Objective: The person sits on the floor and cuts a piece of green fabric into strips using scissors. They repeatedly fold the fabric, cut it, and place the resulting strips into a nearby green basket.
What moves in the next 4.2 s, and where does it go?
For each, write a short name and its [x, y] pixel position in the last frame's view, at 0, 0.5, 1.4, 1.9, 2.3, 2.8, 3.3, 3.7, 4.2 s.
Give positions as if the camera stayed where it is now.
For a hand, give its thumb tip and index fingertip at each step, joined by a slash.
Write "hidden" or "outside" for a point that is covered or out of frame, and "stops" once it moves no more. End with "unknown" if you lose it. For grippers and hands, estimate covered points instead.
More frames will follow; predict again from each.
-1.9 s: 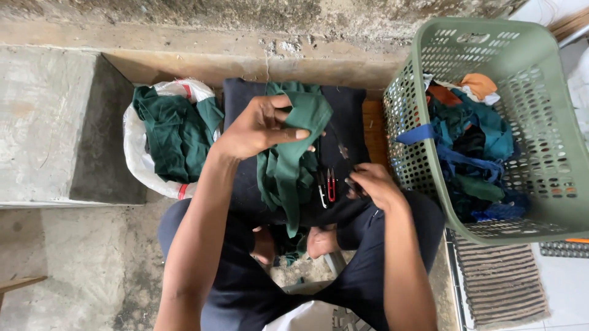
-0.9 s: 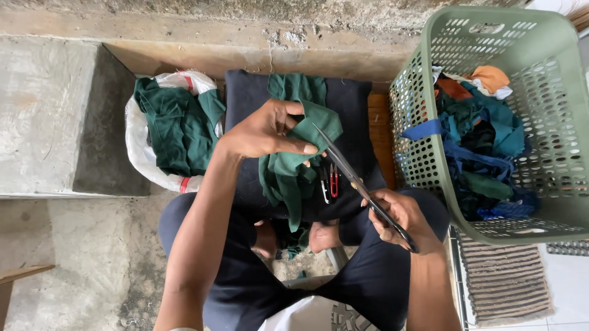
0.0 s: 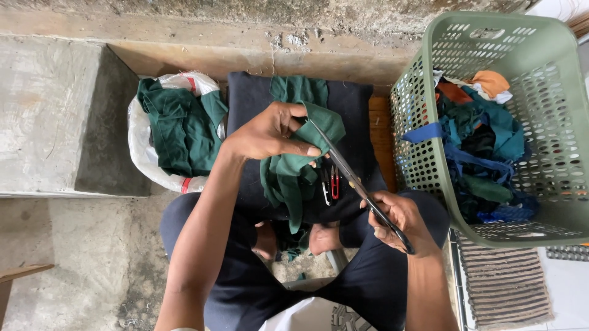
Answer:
left hand: [309, 142]/[318, 121] [310, 145]/[320, 122] [310, 150]/[321, 124] stops
right hand: [369, 232]/[360, 203] [368, 232]/[360, 206] [370, 230]/[361, 209] [367, 229]/[360, 210] [363, 227]/[358, 209] [360, 226]/[357, 211] stops

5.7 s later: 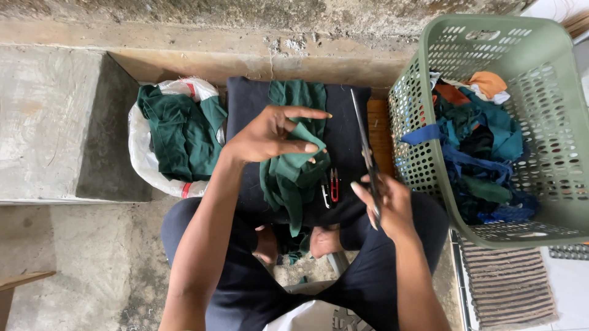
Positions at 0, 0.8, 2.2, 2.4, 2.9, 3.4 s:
large black-handled scissors: [367, 158] [353, 142] [352, 148] stops
large green fabric piece: [292, 172] [293, 163] [276, 163] [276, 161] [236, 183] [253, 182]
long green fabric strip: hidden [240, 182] [200, 224] [210, 216] [202, 218] [202, 210]
left hand: [313, 149]/[324, 118] [244, 175]/[239, 156] [206, 193]/[206, 183] [224, 187]/[225, 179] [203, 176]/[204, 171] [199, 172]/[199, 163]
right hand: [355, 190]/[362, 183] [329, 159]/[342, 153] [268, 181]/[279, 182] [276, 177]/[286, 177] [241, 191]/[242, 189] [255, 191]/[264, 192]

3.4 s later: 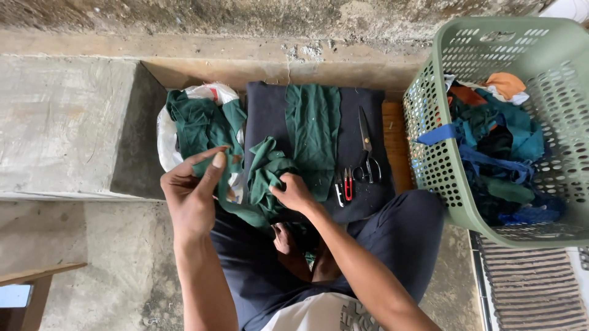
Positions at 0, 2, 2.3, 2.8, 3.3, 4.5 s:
large green fabric piece: [271, 177] [275, 138] [275, 138] [275, 138] [275, 138] [282, 166]
long green fabric strip: [227, 191] [335, 47] [325, 43] [319, 57] [319, 92] [319, 137]
left hand: [225, 156]/[225, 149] [353, 142]/[361, 131] [340, 196]/[344, 190] [329, 204]/[333, 200] [329, 210]/[329, 196] [276, 148]/[276, 140]
right hand: [272, 186]/[281, 187] [340, 69]/[339, 68] [332, 51]/[328, 38] [320, 47]/[319, 30] [330, 96]/[331, 95] [306, 171]/[301, 166]

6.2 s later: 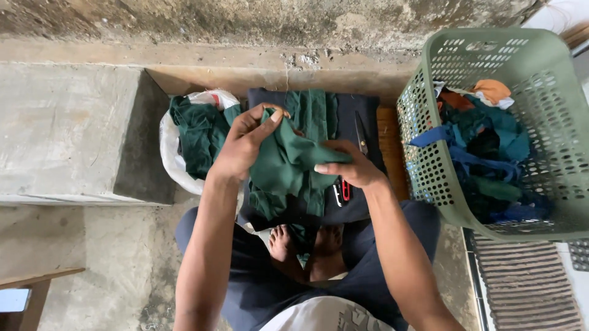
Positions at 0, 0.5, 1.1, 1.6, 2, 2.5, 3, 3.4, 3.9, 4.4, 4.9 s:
large green fabric piece: [285, 161] [279, 156] [296, 163] [300, 169] [298, 156] [300, 190] [308, 189] [319, 181] [315, 205] [323, 192] [332, 163]
left hand: [278, 113]/[285, 115] [244, 118]/[255, 144] [270, 172]/[261, 179] [271, 187]/[267, 181] [260, 161]/[260, 168] [312, 168]/[324, 181] [312, 170]/[316, 168] [320, 176]/[326, 174] [318, 189]/[325, 185] [311, 194]/[320, 189] [324, 230]/[326, 224]
right hand: [313, 172]/[307, 147] [337, 151]/[335, 137] [370, 123]/[364, 118] [388, 115]/[391, 103] [400, 111]/[407, 100] [308, 207]/[304, 200] [331, 212]/[323, 214] [356, 146]/[325, 167] [327, 174]/[309, 182] [332, 153]/[334, 156] [342, 112]/[347, 122]

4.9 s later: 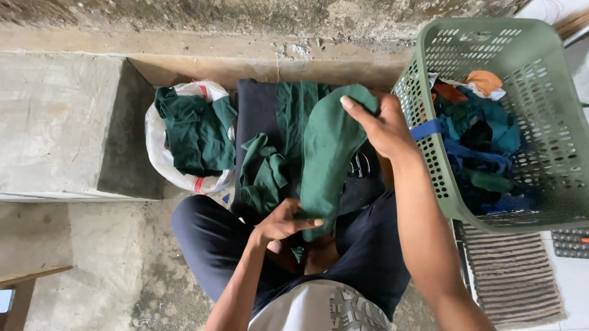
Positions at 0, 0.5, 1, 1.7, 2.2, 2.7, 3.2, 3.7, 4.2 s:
large black-handled scissors: [360, 156] [360, 156] [360, 156] [360, 156] [356, 140] [357, 140] [365, 149] [360, 215] [356, 213]
large green fabric piece: [324, 156] [322, 164] [309, 180] [310, 180] [306, 175] [306, 171] [305, 167] [299, 160] [300, 163]
left hand: [316, 224]/[318, 218] [313, 238]/[323, 216] [308, 204]/[300, 191] [315, 192]/[297, 171] [307, 186]/[310, 152] [310, 190]/[305, 140] [313, 189]/[308, 131] [308, 177]/[296, 117] [312, 182]/[302, 118]
right hand: [334, 103]/[339, 113] [314, 99]/[322, 106] [333, 145]/[326, 169] [324, 155]/[329, 159] [345, 161]/[357, 153] [348, 167]/[365, 152] [360, 176]/[365, 169] [383, 257]/[362, 226] [372, 258]/[359, 230]

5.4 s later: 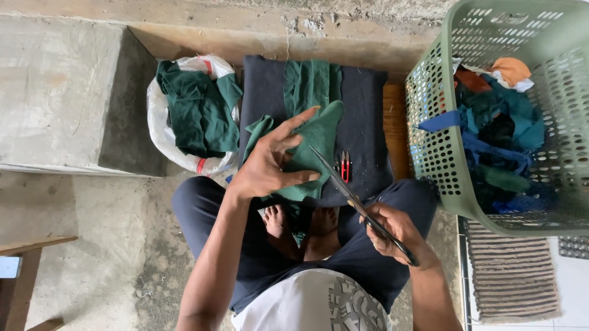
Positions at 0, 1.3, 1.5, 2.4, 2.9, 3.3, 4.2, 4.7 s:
large black-handled scissors: [361, 208] [380, 153] [371, 149] [393, 139] [403, 127] [378, 140] [424, 168] [422, 126]
large green fabric piece: [310, 154] [319, 149] [322, 155] [327, 179] [310, 182] [324, 182] [320, 166] [342, 162]
left hand: [320, 177]/[314, 107] [301, 167]/[320, 112] [301, 167]/[319, 124] [321, 197]/[318, 160] [321, 189]/[334, 168] [324, 188]/[336, 155] [318, 181]/[327, 130] [334, 195]/[328, 133]
right hand: [372, 248]/[362, 221] [351, 193]/[367, 175] [331, 186]/[357, 175] [378, 134]/[374, 143] [386, 143]/[372, 146] [353, 188]/[365, 170] [415, 208]/[411, 191] [364, 160]/[390, 152]

